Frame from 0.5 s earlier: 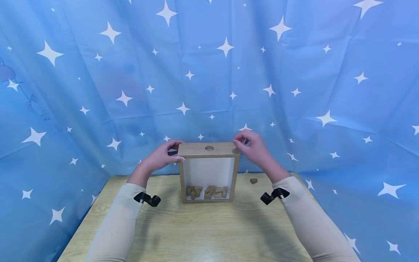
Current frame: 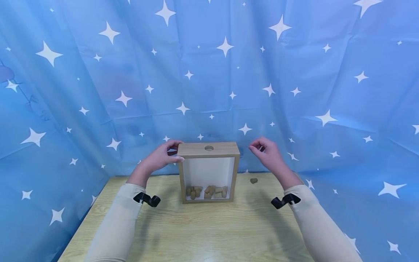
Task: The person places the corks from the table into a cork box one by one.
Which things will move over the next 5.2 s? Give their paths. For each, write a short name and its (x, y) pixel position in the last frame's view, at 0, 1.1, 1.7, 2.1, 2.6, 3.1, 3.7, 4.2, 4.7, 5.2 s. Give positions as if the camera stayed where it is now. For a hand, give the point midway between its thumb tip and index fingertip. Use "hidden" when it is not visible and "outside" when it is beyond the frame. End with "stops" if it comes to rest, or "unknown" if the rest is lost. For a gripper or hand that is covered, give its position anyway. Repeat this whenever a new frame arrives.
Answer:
tan wine cork: (254, 180) (254, 180) (254, 179) (254, 180) (255, 183) (254, 181) (252, 179) (252, 175) (254, 167) (251, 156)
right hand: (255, 147) (258, 174) (258, 179) (258, 180) (258, 184) (257, 182) (255, 180) (254, 176) (257, 168) (257, 156)

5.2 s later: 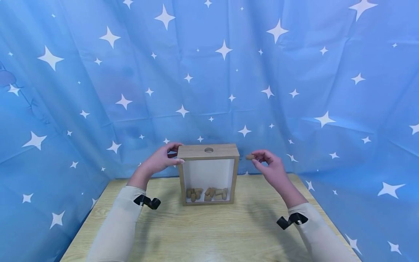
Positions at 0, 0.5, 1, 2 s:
tan wine cork: (250, 157) (242, 148) (228, 144) (210, 149)
right hand: (257, 158) (249, 148) (235, 143) (215, 146)

